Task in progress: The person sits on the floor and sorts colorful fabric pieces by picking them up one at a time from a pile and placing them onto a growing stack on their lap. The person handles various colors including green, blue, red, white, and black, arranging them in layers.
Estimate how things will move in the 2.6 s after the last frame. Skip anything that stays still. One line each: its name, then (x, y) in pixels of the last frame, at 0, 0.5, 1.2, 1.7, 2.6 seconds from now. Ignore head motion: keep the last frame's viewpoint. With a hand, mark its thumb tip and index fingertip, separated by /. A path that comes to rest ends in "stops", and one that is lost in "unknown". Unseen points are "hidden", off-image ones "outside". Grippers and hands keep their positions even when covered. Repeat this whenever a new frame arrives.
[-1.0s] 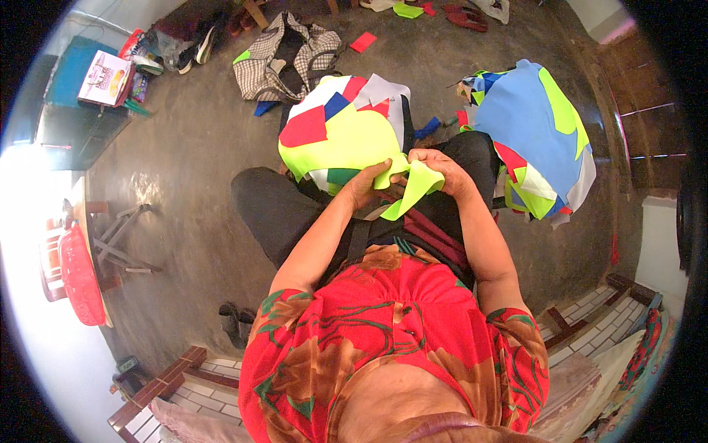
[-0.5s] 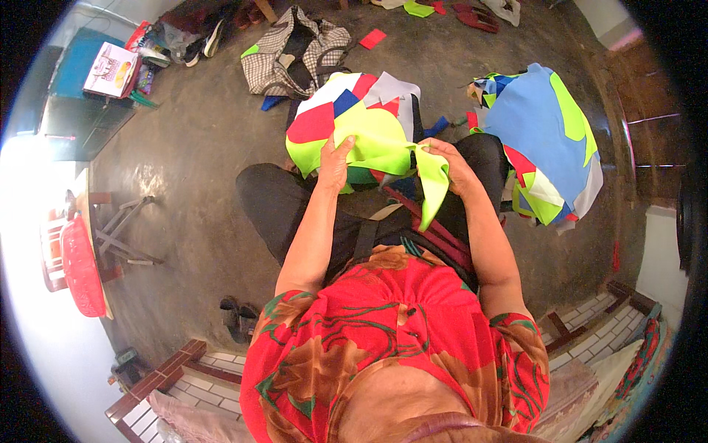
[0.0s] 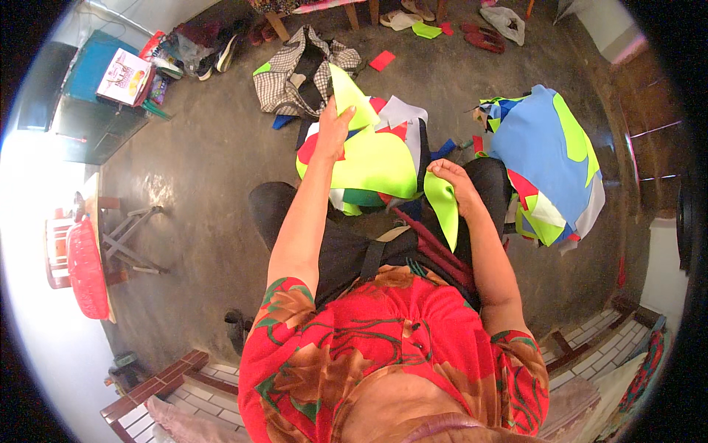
neon yellow-green fabric piece: (350, 97) (341, 120) stops
pointed neon green fabric piece: (442, 205) (444, 203) (443, 195) (427, 185) (394, 140)
left hand: (353, 108)/(350, 97) (322, 134)/(307, 120) (400, 165)/(402, 161) (423, 183)/(425, 175) (375, 140)/(369, 113)
right hand: (435, 168)/(431, 171) (437, 167)/(433, 170) (442, 159)/(438, 160) (448, 154)/(436, 154) (433, 169)/(431, 159)

